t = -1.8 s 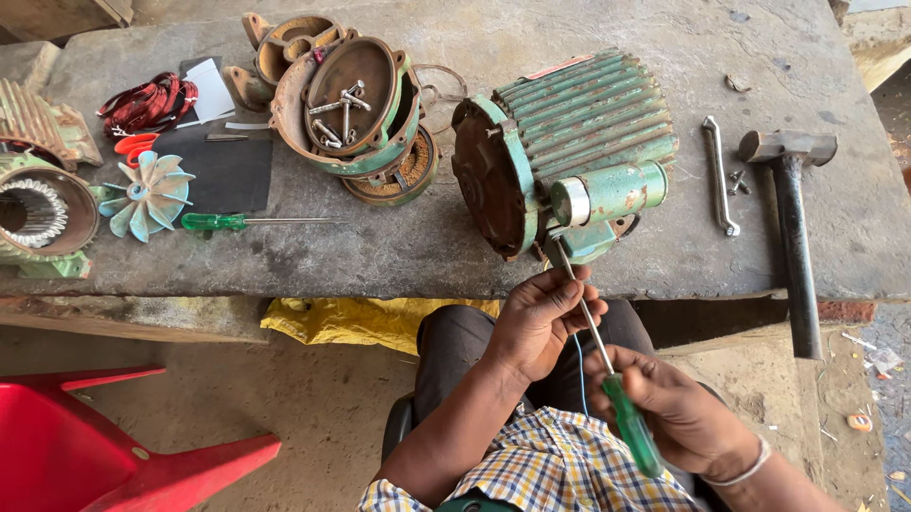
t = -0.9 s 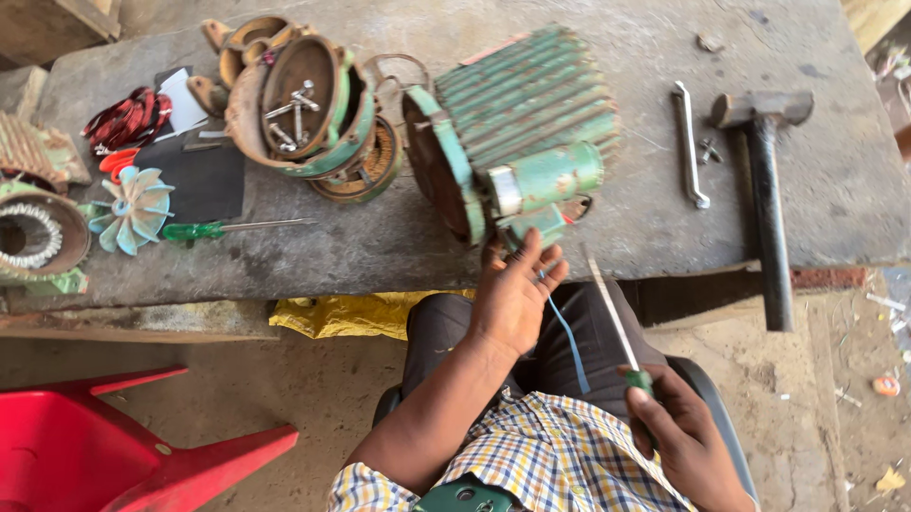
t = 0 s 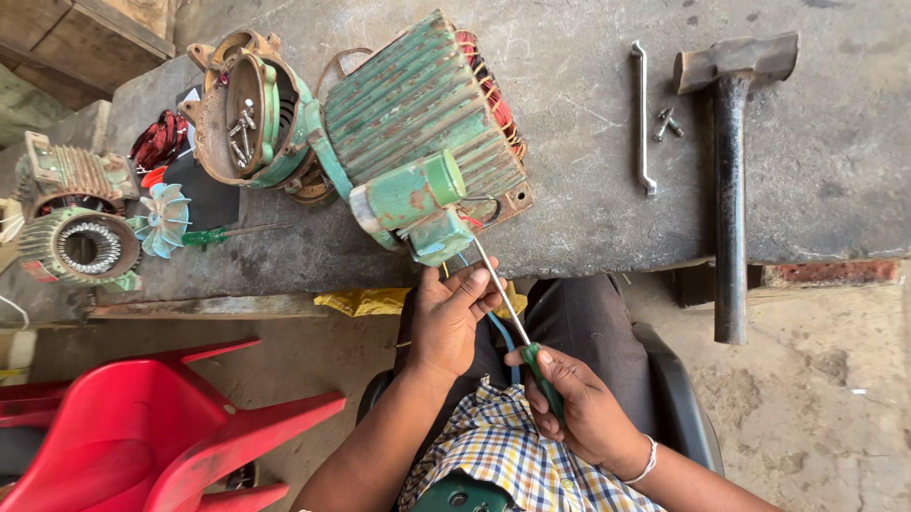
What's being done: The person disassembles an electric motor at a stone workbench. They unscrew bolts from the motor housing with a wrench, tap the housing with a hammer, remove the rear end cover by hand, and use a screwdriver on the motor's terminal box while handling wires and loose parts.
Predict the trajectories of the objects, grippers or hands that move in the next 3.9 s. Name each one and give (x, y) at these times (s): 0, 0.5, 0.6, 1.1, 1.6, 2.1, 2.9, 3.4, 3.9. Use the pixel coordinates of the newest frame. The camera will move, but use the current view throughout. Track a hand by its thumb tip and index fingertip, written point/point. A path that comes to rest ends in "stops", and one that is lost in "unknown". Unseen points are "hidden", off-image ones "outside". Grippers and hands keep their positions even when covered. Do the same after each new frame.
green-handled screwdriver with thick shaft: (525, 340) (539, 326) (540, 324) (533, 322) (531, 326) (493, 349) (466, 347) (482, 340) (479, 339)
left hand: (477, 273)/(467, 248) (498, 263)/(471, 237) (499, 261)/(472, 236) (494, 262)/(472, 236) (483, 263)/(468, 241) (472, 292)/(486, 290) (384, 285)/(396, 262) (363, 261)/(403, 253) (378, 237)/(413, 229)
right hand: (545, 354)/(511, 364) (565, 335)/(533, 365) (566, 333)/(533, 363) (560, 337)/(525, 359) (555, 341)/(524, 361) (509, 363)/(491, 372) (477, 336)/(458, 347) (475, 317)/(480, 326) (474, 298)/(468, 311)

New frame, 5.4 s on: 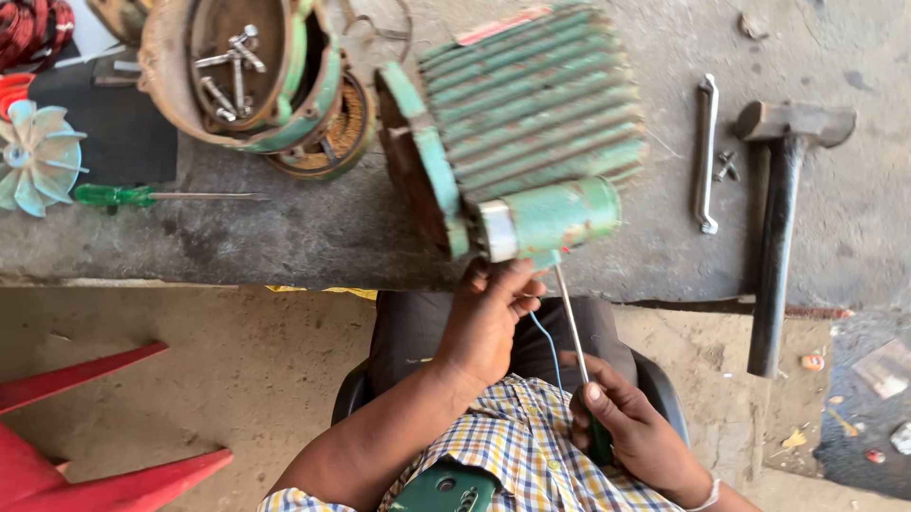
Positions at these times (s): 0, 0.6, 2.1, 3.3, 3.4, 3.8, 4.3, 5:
green-handled screwdriver with thick shaft: (582, 370) (594, 358) (591, 375) (580, 378) (572, 382) (573, 379) (577, 400) (638, 406)
small green terminal box cover: (534, 260) (534, 267) (527, 269) (517, 269) (518, 268) (516, 271) (515, 286) (365, 335)
left hand: (522, 264)/(523, 259) (519, 259)/(543, 253) (517, 272)/(530, 254) (505, 275)/(521, 255) (507, 274)/(521, 256) (505, 279)/(515, 257) (508, 298)/(513, 275) (341, 317)/(367, 335)
right hand: (587, 384)/(561, 357) (612, 386)/(597, 382) (608, 379)/(587, 406) (594, 391)/(577, 408) (592, 395)/(570, 414) (589, 394)/(572, 411) (591, 412)/(569, 422) (643, 437)/(650, 417)

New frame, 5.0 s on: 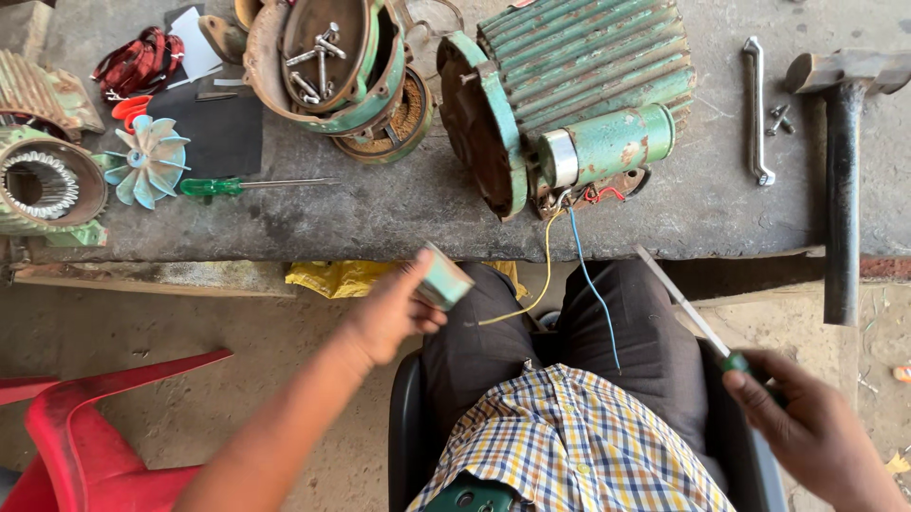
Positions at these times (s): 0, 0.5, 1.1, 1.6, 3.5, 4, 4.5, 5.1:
green-handled screwdriver with thick shaft: (719, 347) (728, 226) (713, 176) (727, 172) stops
small green terminal box cover: (441, 279) (370, 226) (360, 204) stops
left hand: (421, 257)/(440, 284) (381, 215)/(345, 196) (427, 231)/(415, 219) (538, 214)/(532, 196) (401, 292)/(397, 284) (378, 315)/(370, 304) (400, 342)/(396, 330) (384, 496)/(408, 474)
right hand: (728, 378)/(732, 364) (730, 257)/(750, 244) (718, 191)/(741, 184) (729, 189)/(750, 182) (663, 280)/(667, 274) unknown

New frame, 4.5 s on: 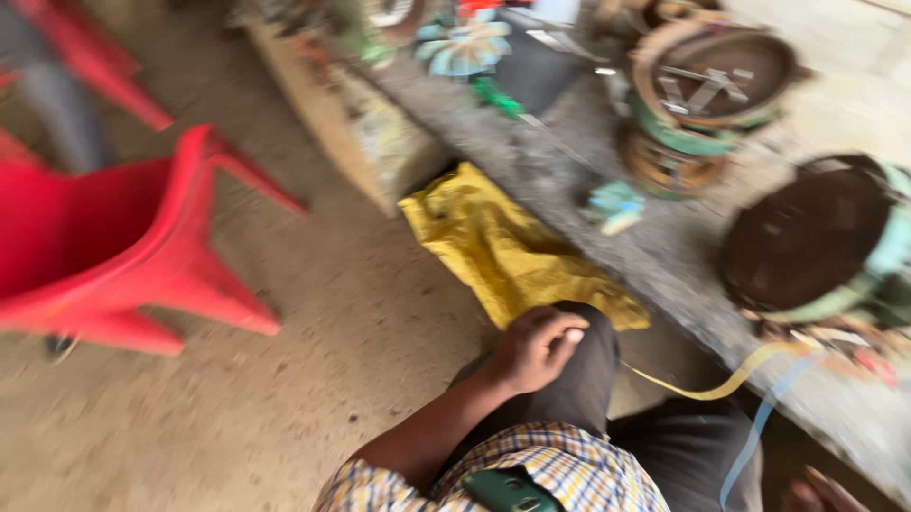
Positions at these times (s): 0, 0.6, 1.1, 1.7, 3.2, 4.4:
left hand: (576, 335)/(580, 324) (635, 447)/(665, 447) outside (836, 363)/(840, 355) (810, 359)/(814, 344) (792, 353)/(823, 359)
right hand: (803, 474)/(812, 471) (765, 497)/(774, 486) (761, 507)/(771, 501) (788, 497)/(797, 491) (796, 502)/(803, 496) (784, 497)/(793, 491)

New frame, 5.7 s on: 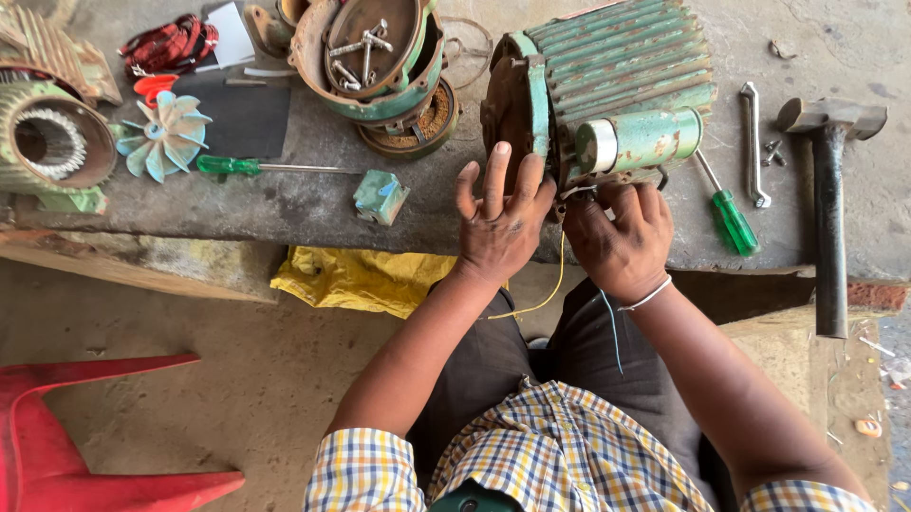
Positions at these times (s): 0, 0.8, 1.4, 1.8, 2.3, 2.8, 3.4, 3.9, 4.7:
left hand: (541, 185)/(542, 180) (536, 178)/(539, 176) (538, 176)/(537, 174) (520, 187)/(541, 170) (543, 176)/(532, 167) (542, 170)/(541, 157) (539, 173)/(542, 166) (541, 177)/(537, 168) (537, 182)/(536, 174)
right hand: (575, 211)/(574, 200) (572, 206)/(573, 203) (570, 212)/(561, 191) (599, 229)/(607, 223) (595, 211)/(592, 205) (598, 211)/(606, 201) (594, 205)/(603, 197) (584, 205)/(595, 202) (661, 195)/(712, 177)

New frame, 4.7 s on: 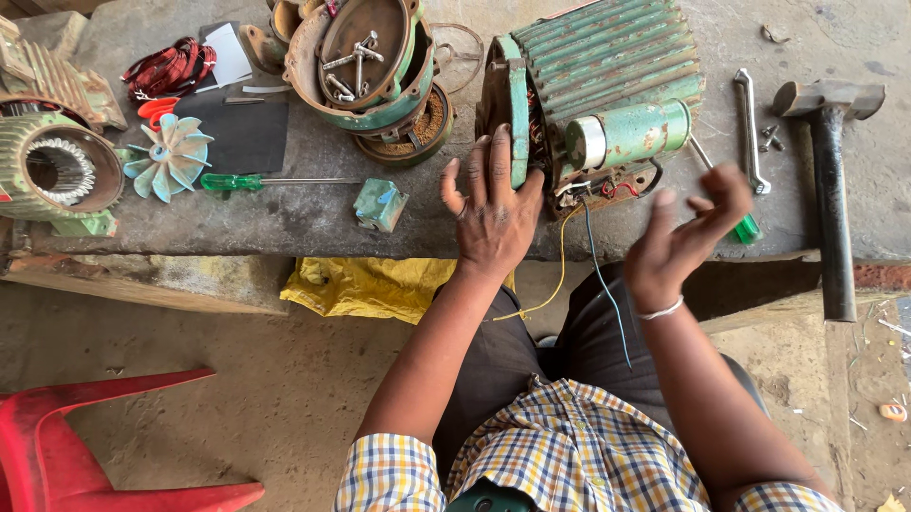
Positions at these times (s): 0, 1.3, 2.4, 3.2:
large green ribbed motor housing with capacitor: (608, 82) (638, 65) (645, 37) (645, 37)
round rusty green motor end cover: (503, 117) (524, 141) (598, 208) (599, 232)
left hand: (534, 181)/(533, 173) (484, 72)/(480, 89) (606, 277)/(552, 235) (518, 215)/(522, 184)
right hand: (658, 187)/(708, 167) (724, 90)/(698, 63) (801, 189)/(865, 145) (687, 237)/(661, 236)

